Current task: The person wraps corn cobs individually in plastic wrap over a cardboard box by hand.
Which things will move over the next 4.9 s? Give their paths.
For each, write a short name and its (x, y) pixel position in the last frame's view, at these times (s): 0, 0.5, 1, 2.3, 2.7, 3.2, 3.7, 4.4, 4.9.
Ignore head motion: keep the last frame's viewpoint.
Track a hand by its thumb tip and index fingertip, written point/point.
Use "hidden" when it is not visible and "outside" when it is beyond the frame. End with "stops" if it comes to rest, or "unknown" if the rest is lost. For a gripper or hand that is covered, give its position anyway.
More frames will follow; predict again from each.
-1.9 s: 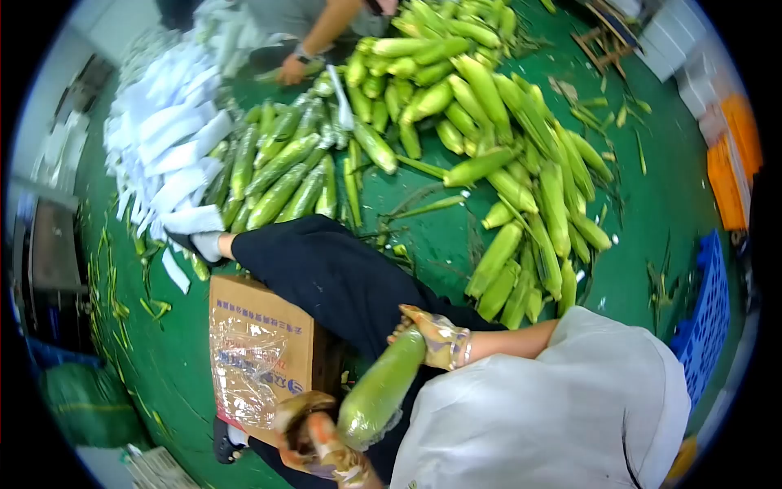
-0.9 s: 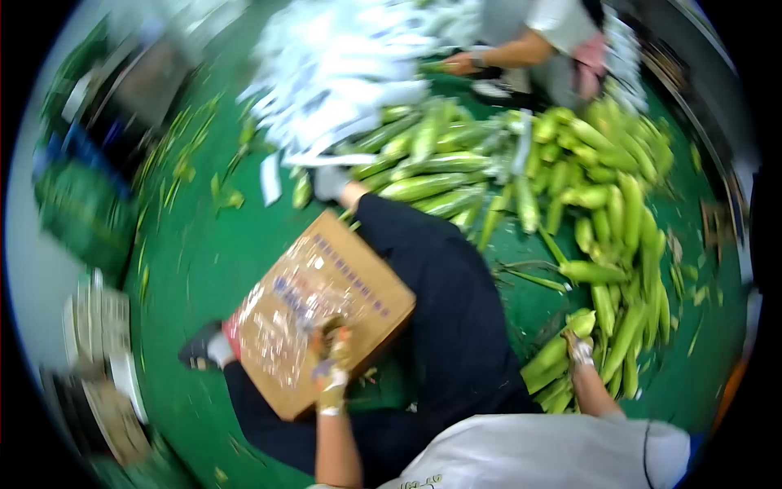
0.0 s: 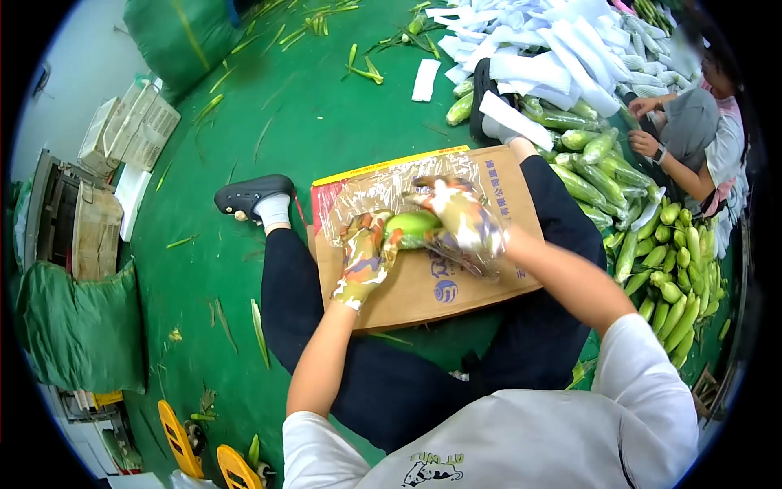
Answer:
green corn cob: (409, 229) (438, 253) (433, 238) (491, 317) (534, 270) (604, 140) (594, 127) stops
green corn cob: (633, 346) (633, 346) (633, 346) (633, 346) (633, 346) (628, 344) (642, 238) (441, 251) (405, 255)
left hand: (401, 239)/(382, 217) (409, 286)/(395, 252) (418, 250)/(399, 216) (537, 302)/(548, 296) (625, 290)/(607, 276) (637, 173)/(635, 172) (340, 301)/(329, 284) (388, 268)/(353, 258) (348, 266)/(352, 267)
right hand: (427, 236)/(418, 201) (506, 201)/(503, 195) (411, 218)/(409, 213) (585, 347)/(574, 318) (595, 338)/(603, 307) (638, 351)/(640, 339) (636, 296)/(655, 254) (439, 281)/(429, 247) (433, 269)/(411, 236)

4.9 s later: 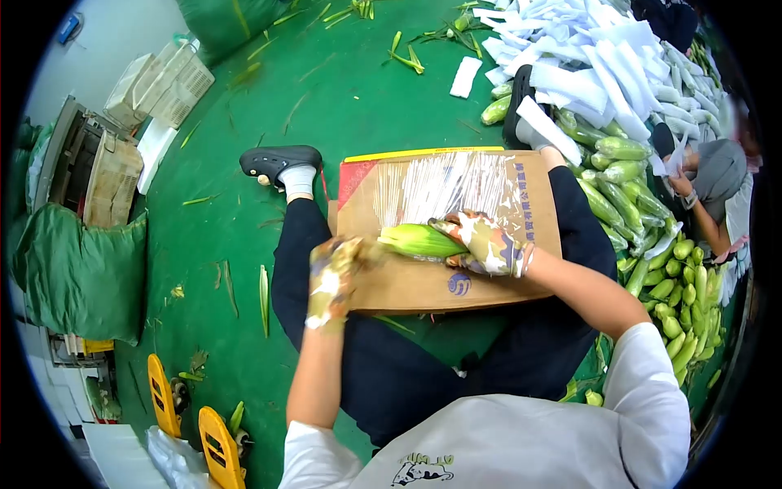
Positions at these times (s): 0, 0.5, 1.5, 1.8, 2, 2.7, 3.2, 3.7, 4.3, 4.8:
green corn cob: (426, 241) (452, 225) (466, 285) (490, 365) (477, 394) (486, 357) (609, 196) (627, 173) stops
green corn cob: (560, 399) (560, 399) (560, 399) (560, 399) (560, 399) (560, 399) (553, 404) (649, 310) (434, 272) (462, 267)
left hand: (370, 241)/(374, 244) (432, 257)/(424, 217) (468, 280)/(462, 259) (472, 359)/(469, 361) (462, 396)/(464, 399) (521, 346)/(519, 322) (658, 215)/(653, 217) (402, 271)/(377, 252) (368, 259)/(379, 265) (444, 285)/(433, 255)
right hand: (452, 258)/(436, 222) (529, 217)/(528, 217) (453, 268)/(441, 257) (453, 292)/(438, 263) (476, 312)/(463, 284) (581, 385)/(568, 385) (548, 402)/(547, 394) (645, 329)/(657, 305) (457, 292)/(453, 259) (553, 249)/(551, 251)

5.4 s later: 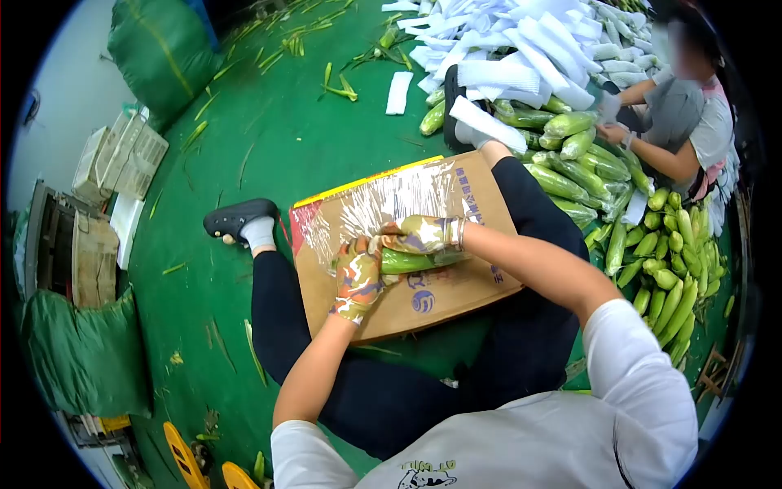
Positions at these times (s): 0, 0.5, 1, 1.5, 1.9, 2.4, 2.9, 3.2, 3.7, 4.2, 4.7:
green corn cob: (415, 259) (477, 357) (549, 371) (613, 234) hidden hidden hidden hidden hidden hidden hidden
green corn cob: hidden hidden hidden (568, 434) (594, 382) (373, 229) (414, 248) (417, 244) (415, 276) (441, 317) (475, 353)
left hand: (398, 272)/(377, 239) (457, 341)/(481, 368) (559, 393)/(558, 367) (616, 225)/(615, 240) (496, 241)/(486, 222) (350, 303)/(333, 300) (403, 267)/(382, 237) (396, 283)/(375, 248) (397, 289)/(370, 260) (449, 310)/(448, 307) (452, 369)/(459, 362)
right hand: (389, 245)/(382, 237) (418, 298)/(402, 271) (575, 343)/(567, 340) (582, 430)/(587, 423) (605, 397)/(616, 383) (402, 266)/(399, 230) (425, 254)/(427, 217) (482, 241)/(480, 225) (431, 257)/(437, 226) (412, 289)/(396, 268) (513, 317)/(510, 311)

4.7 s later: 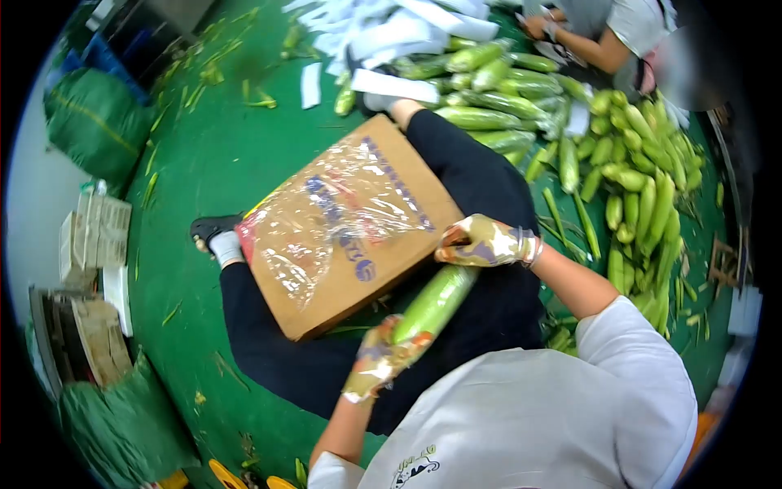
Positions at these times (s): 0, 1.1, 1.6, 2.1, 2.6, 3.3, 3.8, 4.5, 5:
green corn cob: (434, 306) (471, 31) (469, 38) stops
green corn cob: hidden (550, 340) (522, 165) (305, 248) (332, 230) (342, 235) (386, 287) (487, 310) (512, 160)
green corn cob: hidden hidden hidden hidden hidden hidden hidden (640, 331) (590, 345)
left hand: (397, 327)/(409, 318) (479, 99)/(475, 97) (316, 300)/(285, 297) (271, 301)/(275, 303) (328, 258)/(300, 235) (341, 257)/(310, 238) (369, 266)/(399, 283) (502, 355)/(492, 340) (522, 130)/(518, 137)
right hand: (441, 261)/(441, 256) (537, 358)/(536, 347) (516, 213)/(520, 152) (328, 254)/(306, 232) (384, 236)/(386, 205) (339, 215)/(335, 200) (345, 259)/(329, 242) (491, 247)/(483, 248) (575, 353)/(577, 338)

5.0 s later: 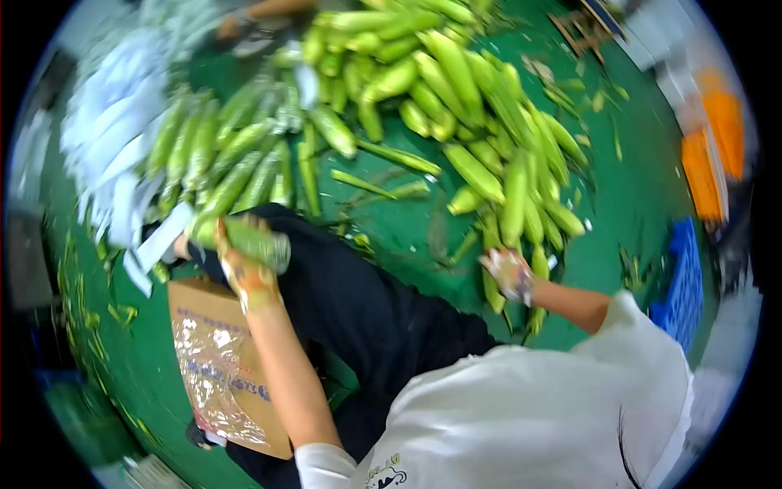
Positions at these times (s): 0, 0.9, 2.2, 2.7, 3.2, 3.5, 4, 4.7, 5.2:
green corn cob: (494, 269) (183, 449) (236, 445) (199, 419) (302, 423) (313, 437) (241, 403) hidden hidden
left hand: (216, 217)/(231, 210) (261, 429)/(259, 438) (269, 424)/(240, 416) (234, 395)/(213, 394) (315, 410)/(331, 402) (337, 417)/(344, 405) (242, 379)/(247, 342) outside outside/(264, 482)
right hand: (491, 279)/(481, 265) (214, 383)/(184, 382) (253, 393)/(239, 377) (211, 395)/(218, 386) (242, 402)/(232, 397) (286, 369)/(292, 364) (316, 381)/(320, 385) (313, 216)/(315, 212) (405, 203)/(413, 209)

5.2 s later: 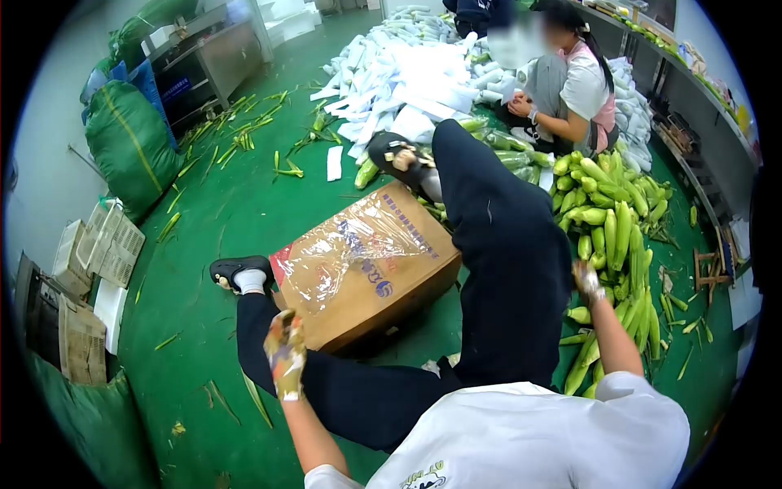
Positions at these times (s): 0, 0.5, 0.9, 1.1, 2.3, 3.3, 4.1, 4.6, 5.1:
brown cardboard box: (364, 267) (369, 264) (366, 280) (369, 270) (485, 262) stops
yellow roll of plastic wrap: hidden hidden (337, 214) (338, 214) (390, 243) hidden hidden hidden hidden
green corn cob: hidden hidden hidden hidden hidden (586, 403) (563, 274) (564, 251) (564, 251)
green corn cob: hidden hidden hidden hidden hidden (633, 364) (633, 364) (628, 372) (594, 339)
green corn cob: hidden hidden hidden hidden hidden (612, 367) (612, 367) (612, 367) (581, 326)
left hand: (287, 321)/(292, 316) (300, 241)/(291, 241) (300, 240)/(291, 247) (302, 240)/(293, 250) (386, 297)/(375, 285) (583, 372)/(582, 364) (579, 302)/(577, 298) (584, 294)/(581, 292) (446, 338)/(439, 328)
right hand: (567, 265)/(567, 273) (471, 201)/(470, 205) (394, 198)/(398, 202) (382, 201)/(380, 211) (534, 377)/(534, 379) (583, 416)/(591, 411) (565, 256)/(580, 259) (617, 374)/(634, 369) (589, 331)/(592, 332)

